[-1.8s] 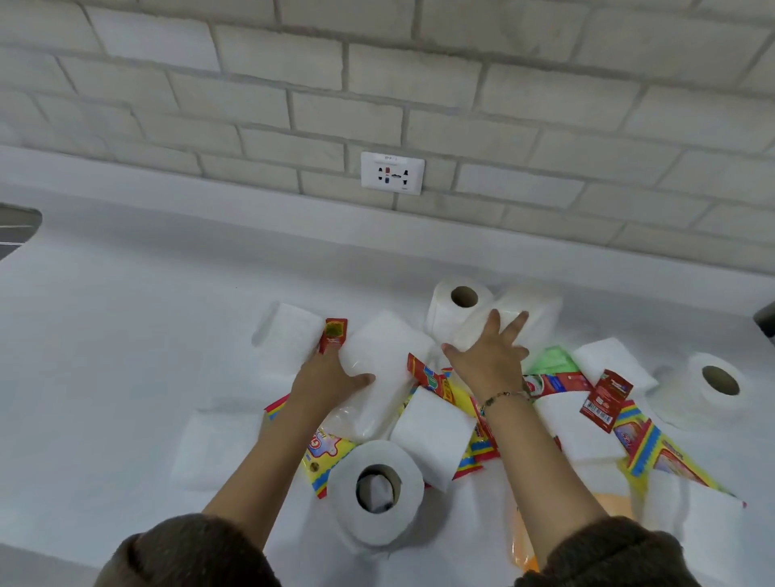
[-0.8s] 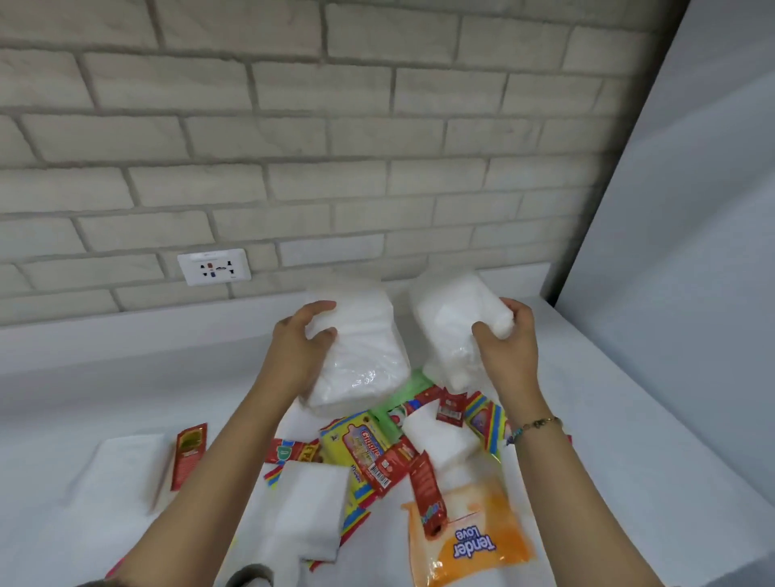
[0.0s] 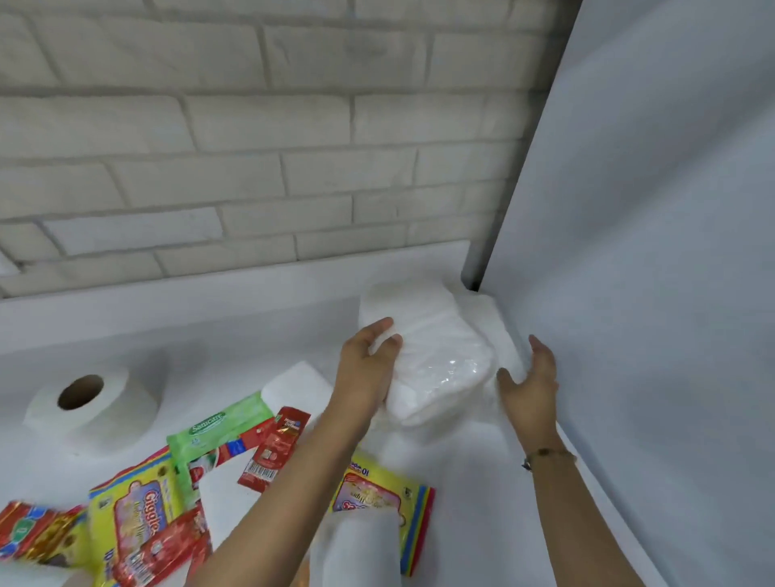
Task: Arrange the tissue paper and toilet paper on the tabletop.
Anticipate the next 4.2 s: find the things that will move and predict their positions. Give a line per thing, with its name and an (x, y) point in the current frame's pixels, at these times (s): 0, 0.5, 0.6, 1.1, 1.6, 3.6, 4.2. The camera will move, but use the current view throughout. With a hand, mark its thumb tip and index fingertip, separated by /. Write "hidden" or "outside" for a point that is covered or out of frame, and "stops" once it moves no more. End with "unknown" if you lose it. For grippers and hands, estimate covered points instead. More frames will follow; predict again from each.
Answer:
plastic-wrapped white tissue pack: (426, 351) (440, 342) (418, 344) (410, 348) stops
long wrapped white tissue pack: (494, 333) (479, 312) (467, 316) (467, 322) (474, 324) stops
white toilet paper roll: (92, 409) (92, 409) (92, 409) (92, 409) (92, 409) (101, 395) (261, 361)
left hand: (396, 333)/(398, 315) (417, 353)/(411, 328) (399, 355)/(390, 334) (391, 352)/(389, 333) (370, 361)/(394, 350) (211, 512)/(221, 471) (247, 502)/(259, 447)
right hand: (502, 370)/(529, 337) (473, 375)/(481, 334) (466, 365)/(474, 330) (464, 359)/(476, 326) (407, 365)/(413, 337) (117, 401)/(99, 388) (274, 361)/(259, 355)

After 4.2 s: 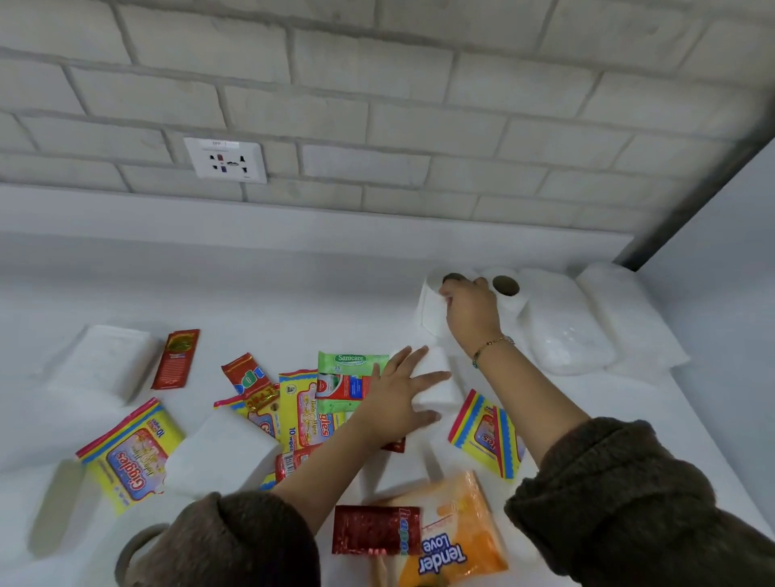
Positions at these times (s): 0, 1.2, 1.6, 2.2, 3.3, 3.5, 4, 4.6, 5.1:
large white toilet paper roll: (131, 551) (131, 551) (127, 527) (422, 352) (490, 264) stops
folded white tissue stack: (436, 375) (436, 375) (436, 375) (436, 375) (436, 375) (436, 375) (428, 369) (453, 349) (390, 291)
folded white tissue stack: (394, 434) (394, 434) (394, 434) (394, 434) (394, 434) (394, 434) (396, 444) (320, 387) (303, 329)
left hand: (438, 411)/(448, 371) (153, 430)/(179, 409) (108, 375)/(125, 364) (323, 328)/(344, 323) (370, 350)/(383, 344) (376, 371)/(387, 366) (401, 482)/(380, 429) (325, 380)/(311, 342) (302, 322)/(276, 298)
right hand: (462, 305)/(445, 297) outside/(157, 563) outside/(112, 541) (389, 376)/(420, 364) (465, 298)/(487, 273) (440, 353)/(459, 330) (421, 382)/(462, 352) (446, 347)/(484, 315) (368, 304)/(392, 290)

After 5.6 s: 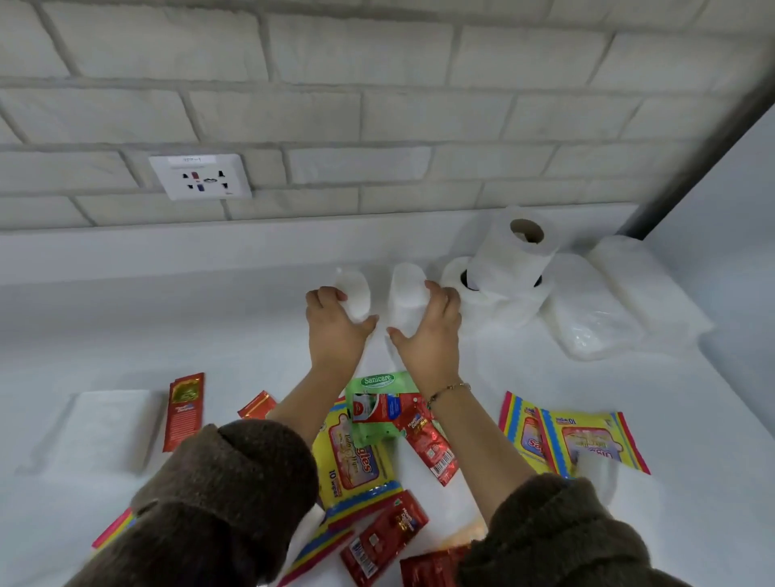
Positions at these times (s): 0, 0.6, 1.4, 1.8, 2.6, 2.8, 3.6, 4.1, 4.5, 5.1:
folded white tissue stack: (618, 490) (618, 490) (601, 493) (467, 459) (368, 440) (359, 414) (309, 297) (308, 303) stops
folded white tissue stack: (303, 533) (303, 533) (303, 533) (303, 533) (249, 504) (249, 485) (189, 402) (260, 302) stops
left hand: (378, 323)/(341, 303) (416, 389)/(420, 370) (527, 566)/(553, 569) (331, 527)/(340, 510) (280, 542)/(279, 457) (261, 519)/(256, 449) (195, 430)/(176, 368) (268, 322)/(248, 283) (161, 399)/(169, 369) outside/(49, 561)
right hand: (390, 329)/(426, 285) (477, 415)/(494, 381) (612, 504)/(661, 470) (471, 491)/(503, 430) (348, 451)/(396, 410) (349, 422)/(368, 387) (283, 325)/(299, 299) (290, 343)/(306, 301) (222, 445)/(232, 396) (115, 554)/(128, 495)

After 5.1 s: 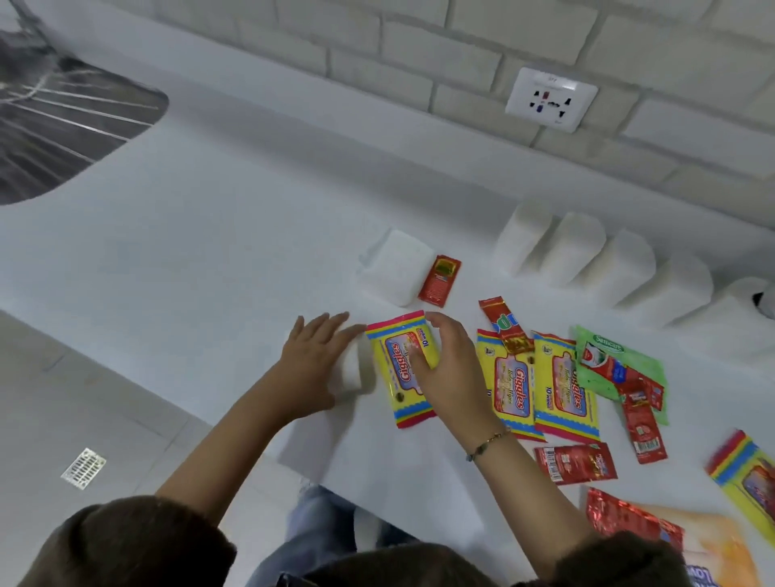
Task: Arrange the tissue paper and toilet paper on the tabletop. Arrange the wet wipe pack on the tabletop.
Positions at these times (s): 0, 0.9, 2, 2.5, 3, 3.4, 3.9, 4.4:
folded white tissue stack: (337, 363) (302, 208) (432, 181) (430, 195) stops
folded white tissue stack: (396, 266) (395, 251) (471, 210) stops
yellow Giggles wet wipe pack: (406, 367) (406, 367) (406, 367) (406, 367) (419, 372) (394, 356) (285, 281) (284, 240)
yellow Giggles wet wipe pack: (509, 385) (509, 385) (509, 385) (509, 385) (501, 378) (477, 378) (362, 322) (369, 213)
left hand: (336, 399)/(359, 323) (309, 224)/(303, 184) (439, 200)/(431, 169) (415, 243)/(423, 203) (421, 387)/(425, 347) (397, 419)/(402, 369) (300, 320)/(298, 281) (287, 275)/(292, 248)
right hand: (410, 342)/(424, 311) (378, 256)/(417, 245) (463, 223)/(493, 203) (459, 313)/(490, 298) (475, 386)/(517, 380) (454, 417)/(474, 380) (336, 373)/(348, 349) (342, 231)/(364, 204)

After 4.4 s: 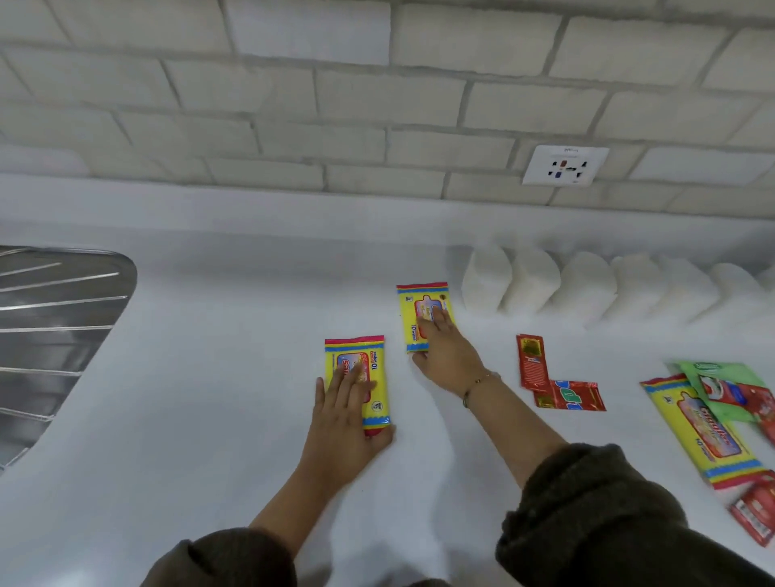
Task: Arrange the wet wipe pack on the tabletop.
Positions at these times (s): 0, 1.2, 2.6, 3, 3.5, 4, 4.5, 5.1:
yellow Giggles wet wipe pack: (357, 382) (376, 303) stops
green Sanicare wet wipe pack: (729, 390) (729, 390) (733, 398) (739, 394) (596, 361) (368, 315) (363, 293) (371, 296)
orange Tender Love wipe pack: outside outside outside outside (658, 395) (448, 315) (412, 290) (426, 291)
left hand: (390, 427)/(369, 388) (481, 351)/(480, 323) (715, 404)/(694, 371) (732, 387)/(719, 399) (569, 358)/(569, 372) (351, 315)/(335, 299) (350, 296)/(341, 277) (372, 322)/(358, 295)
right hand: (415, 348)/(421, 310) (589, 404)/(620, 377) outside outside (679, 406)/(682, 368) (453, 318)/(456, 300) (424, 315)/(417, 285) (406, 341)/(425, 291)

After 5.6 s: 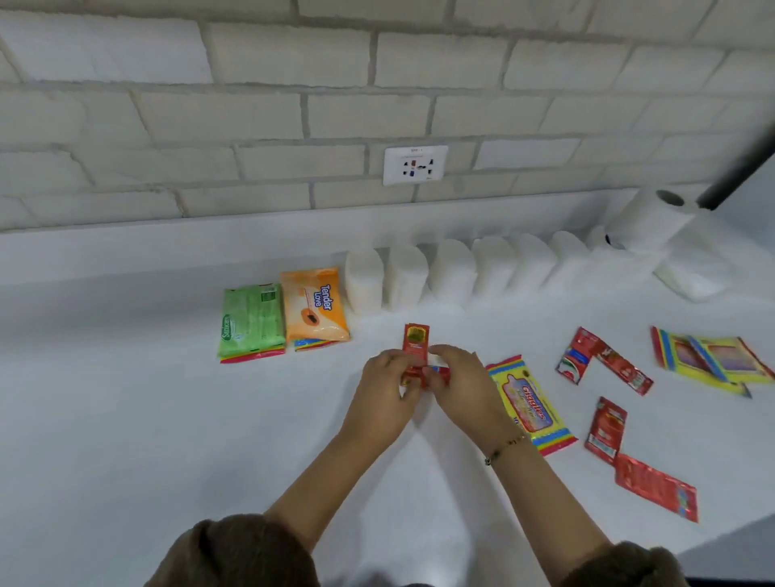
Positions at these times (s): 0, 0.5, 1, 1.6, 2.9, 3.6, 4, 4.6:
yellow Giggles wet wipe pack: (529, 404) (533, 410) (562, 379) (522, 371) (247, 311) (253, 318) stops
yellow Giggles wet wipe pack: (731, 358) (731, 358) (739, 360) (645, 355) (311, 299) stops
yellow Giggles wet wipe pack: (681, 355) (681, 355) (681, 355) (681, 355) (681, 355) (681, 355) (681, 355) (623, 374)
left hand: (419, 377)/(426, 361) (547, 427)/(510, 354) (574, 380)/(536, 312) (516, 349)/(496, 328) (244, 318)/(221, 288) (366, 362)/(373, 333) (484, 378)/(494, 361) (570, 374)/(571, 362)
right hand: (429, 368)/(426, 351) (611, 391)/(610, 372) (691, 366)/(724, 353) (669, 369)/(656, 354) (325, 330)/(315, 311) (425, 366)/(416, 340) (596, 397)/(587, 366) (672, 404)/(661, 358)

